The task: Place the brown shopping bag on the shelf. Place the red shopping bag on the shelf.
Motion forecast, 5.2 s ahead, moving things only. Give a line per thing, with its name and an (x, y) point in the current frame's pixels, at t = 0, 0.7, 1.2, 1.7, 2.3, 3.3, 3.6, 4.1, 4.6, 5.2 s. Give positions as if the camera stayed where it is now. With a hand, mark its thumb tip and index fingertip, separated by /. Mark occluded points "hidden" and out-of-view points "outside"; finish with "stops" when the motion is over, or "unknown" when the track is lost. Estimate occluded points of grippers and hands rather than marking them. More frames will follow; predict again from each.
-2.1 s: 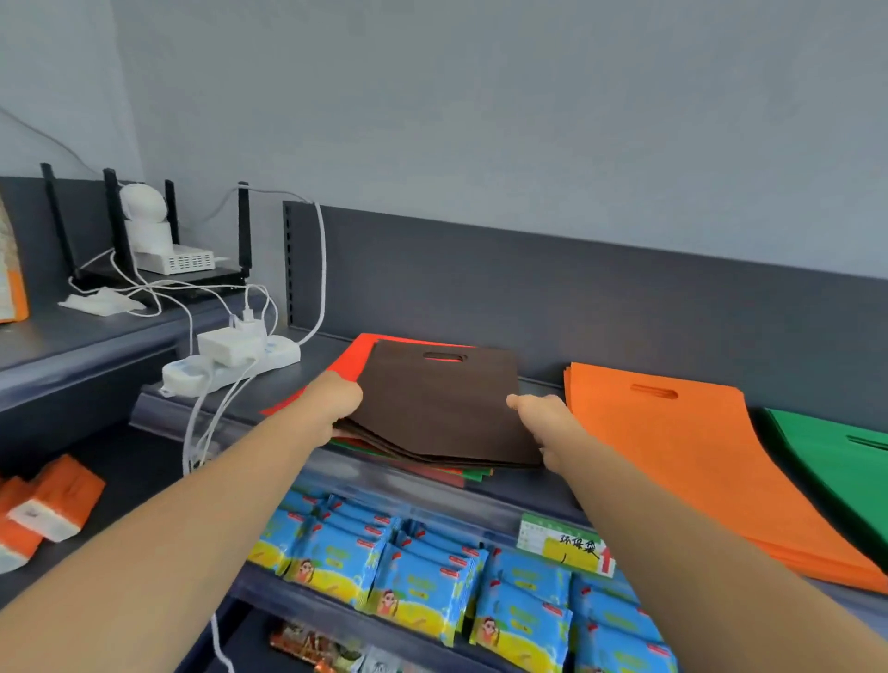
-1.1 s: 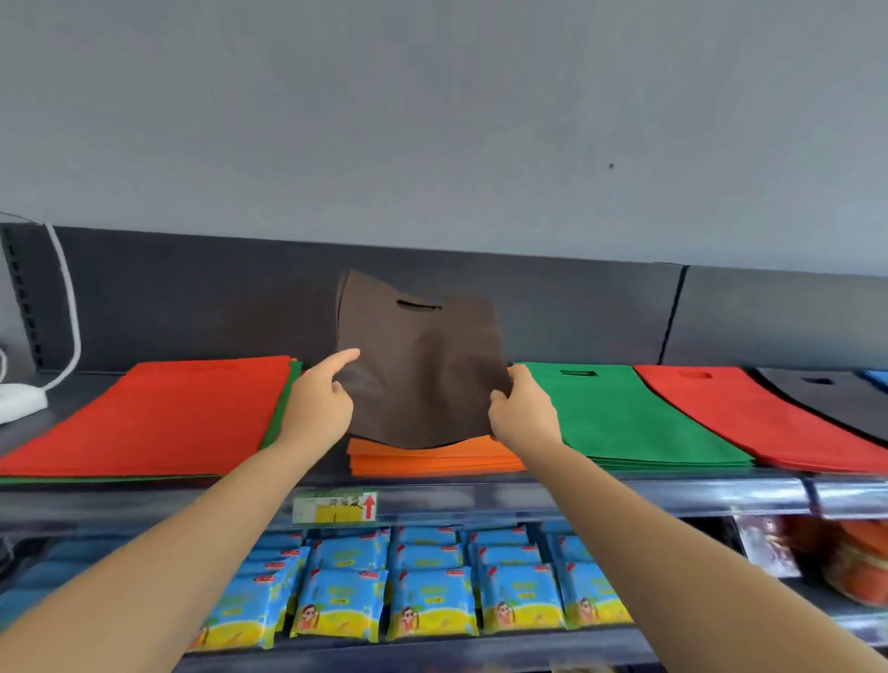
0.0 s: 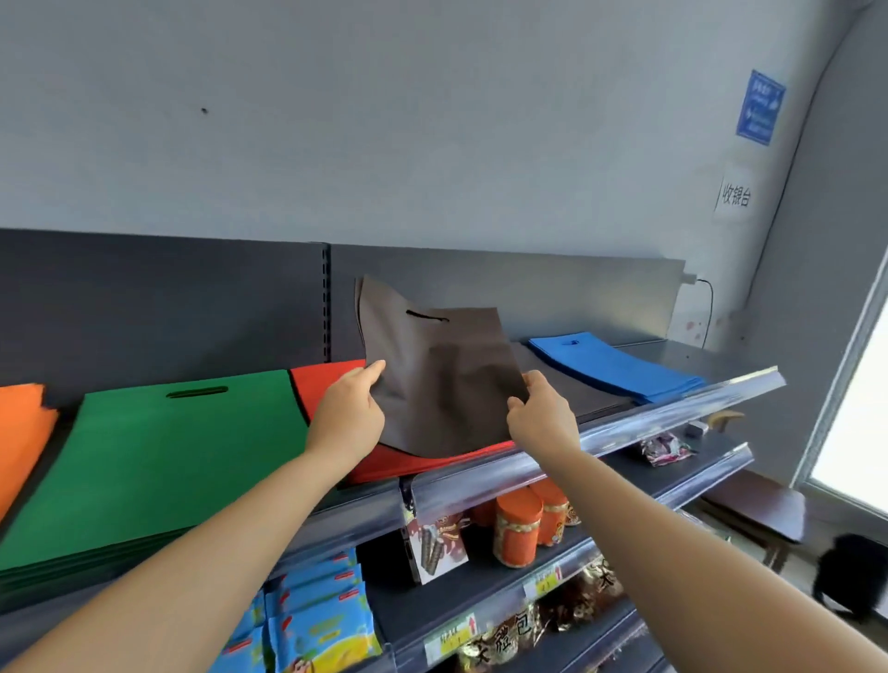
brown shopping bags: (440, 377) (521, 366) (532, 382) stops
left hand: (358, 393)/(378, 356) (487, 379)/(489, 353) (510, 401)/(500, 396) (521, 393)/(502, 408) (320, 464)/(289, 456) unknown
right hand: (513, 397)/(517, 377) (588, 365)/(584, 355) (607, 384)/(610, 385) (594, 381)/(589, 377) (390, 436)/(377, 405) outside outside outside outside outside

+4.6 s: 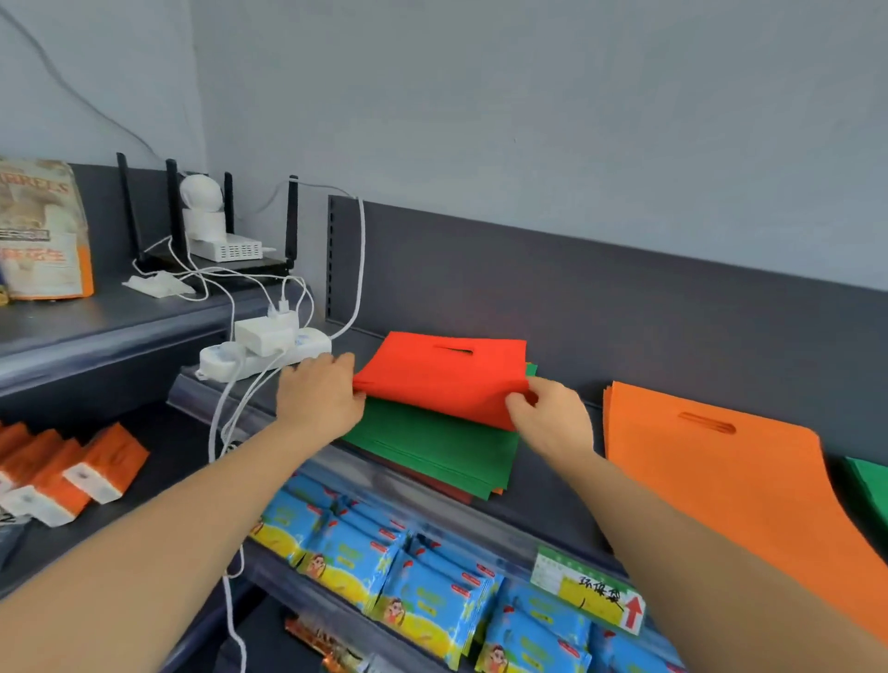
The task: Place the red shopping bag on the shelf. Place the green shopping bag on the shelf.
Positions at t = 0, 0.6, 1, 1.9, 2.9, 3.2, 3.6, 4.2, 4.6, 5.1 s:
red shopping bags: (447, 377) (457, 405) (462, 417) outside outside outside outside stops
left hand: (360, 391)/(348, 363) (385, 367)/(365, 378) (369, 397)/(382, 404) (846, 556)/(838, 472) outside outside outside outside outside (548, 671)/(504, 612)
right hand: (520, 397)/(525, 413) (531, 426)/(525, 430) (550, 442)/(542, 453) outside outside outside outside outside outside (682, 647)/(662, 583)

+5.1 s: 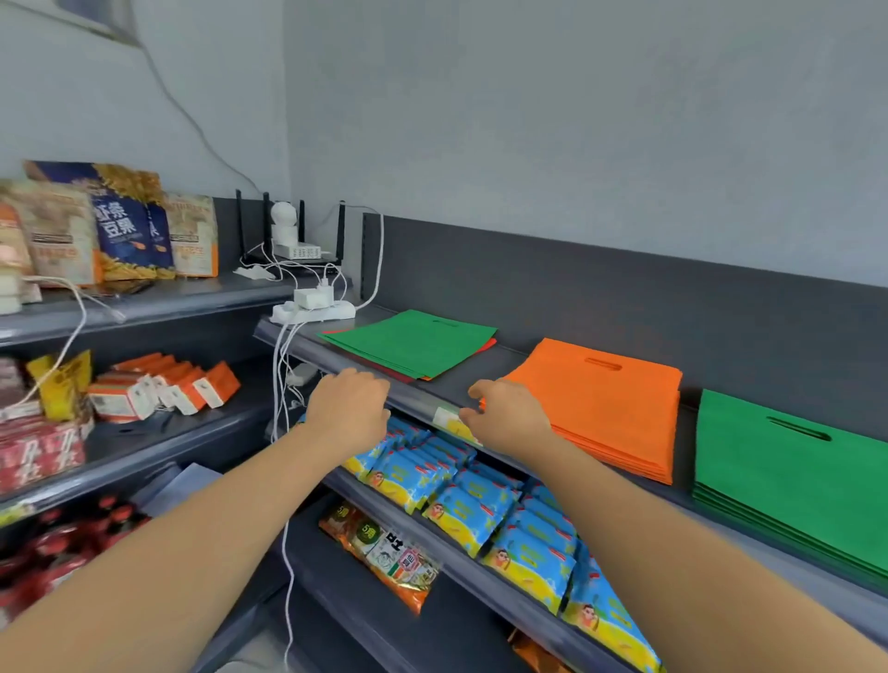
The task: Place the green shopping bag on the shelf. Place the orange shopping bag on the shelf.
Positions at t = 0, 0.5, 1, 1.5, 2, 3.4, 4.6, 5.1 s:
green shopping bags: (412, 341) (412, 341) (412, 341) (410, 340) (419, 335) (528, 341) (802, 479) (808, 479)
left hand: (391, 402)/(382, 387) (358, 363)/(350, 356) (364, 348)/(362, 337) (380, 354)/(385, 347) (390, 339)/(387, 345) (435, 317)/(452, 291) (702, 431)/(718, 406) (712, 452)/(709, 443)
right hand: (461, 408)/(474, 396) (399, 369)/(420, 355) (390, 366)/(403, 360) (397, 360)/(405, 366) (413, 338)/(419, 346) (551, 347)/(565, 344) outside outside

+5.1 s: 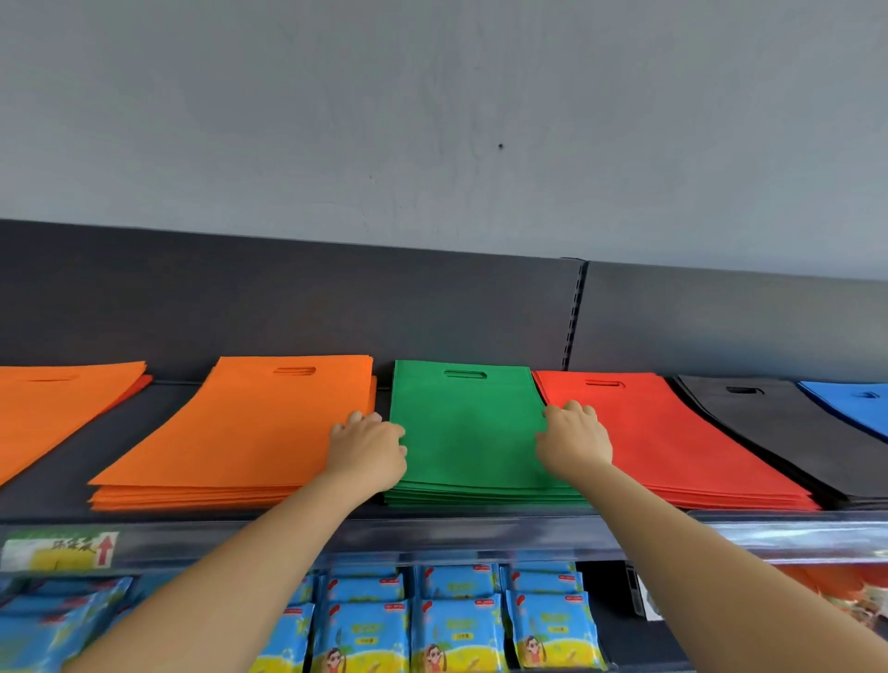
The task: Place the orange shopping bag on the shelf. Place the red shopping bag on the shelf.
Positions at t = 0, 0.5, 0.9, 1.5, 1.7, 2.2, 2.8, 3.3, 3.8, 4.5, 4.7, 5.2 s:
orange shopping bags: (49, 409) (49, 409) (49, 409) (49, 409) outside outside outside (16, 383) (225, 398) (267, 427) stops
left hand: (401, 440)/(400, 429) (249, 434)/(231, 429) (29, 452)/(16, 448) outside outside outside outside outside (102, 410)/(123, 365) (123, 430)/(119, 427) (25, 430)/(25, 420) outside
right hand: (547, 430)/(551, 417) (367, 431)/(376, 411) (160, 446)/(182, 424) outside outside (93, 389)/(88, 406) (91, 433)/(71, 439) (110, 389)/(127, 361) (298, 407)/(308, 377) (273, 416)/(289, 399) (140, 418)/(161, 401) outside

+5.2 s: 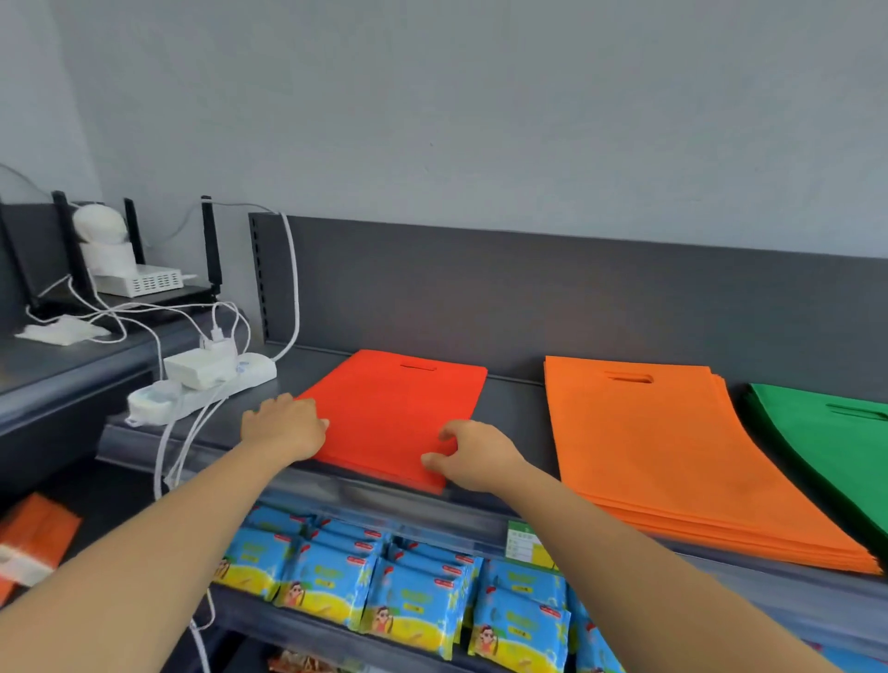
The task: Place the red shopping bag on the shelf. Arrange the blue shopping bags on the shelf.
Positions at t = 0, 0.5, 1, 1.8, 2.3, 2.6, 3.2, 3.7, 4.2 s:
red shopping bags: (393, 413) (377, 413) (420, 347) (790, 377) outside outside outside outside outside
left hand: (324, 415)/(306, 411) (293, 410)/(290, 413) (350, 342)/(356, 337) (681, 340)/(682, 326) outside outside outside outside outside
right hand: (421, 453)/(439, 434) (428, 430)/(439, 412) (493, 391)/(509, 411) outside outside outside outside outside outside

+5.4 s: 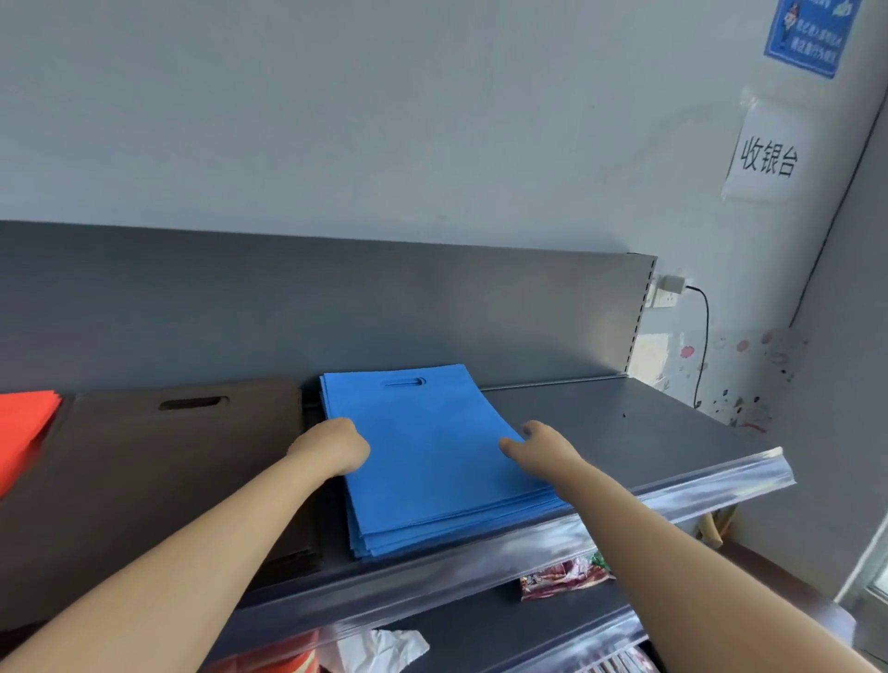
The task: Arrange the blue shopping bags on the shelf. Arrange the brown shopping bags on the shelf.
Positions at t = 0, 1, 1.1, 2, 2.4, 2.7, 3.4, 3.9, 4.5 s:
stack of blue shopping bags: (427, 451) (426, 451) (427, 451) (437, 446) (443, 447) (438, 450) (429, 459) (438, 452) (447, 451)
left hand: (338, 449)/(346, 452) (374, 450)/(337, 438) (375, 455)/(340, 439) (426, 521)/(403, 475) (429, 514)/(407, 471) (375, 407)/(342, 395) (358, 394)/(328, 392) (367, 414)/(352, 414) (392, 446)/(360, 453)
right hand: (504, 439)/(527, 425) (511, 438)/(518, 429) (508, 444)/(513, 431) (522, 503)/(511, 468) (538, 503)/(523, 467) (512, 390)/(499, 397) (486, 359)/(470, 388) (516, 366)/(501, 390) (541, 410)/(523, 444)

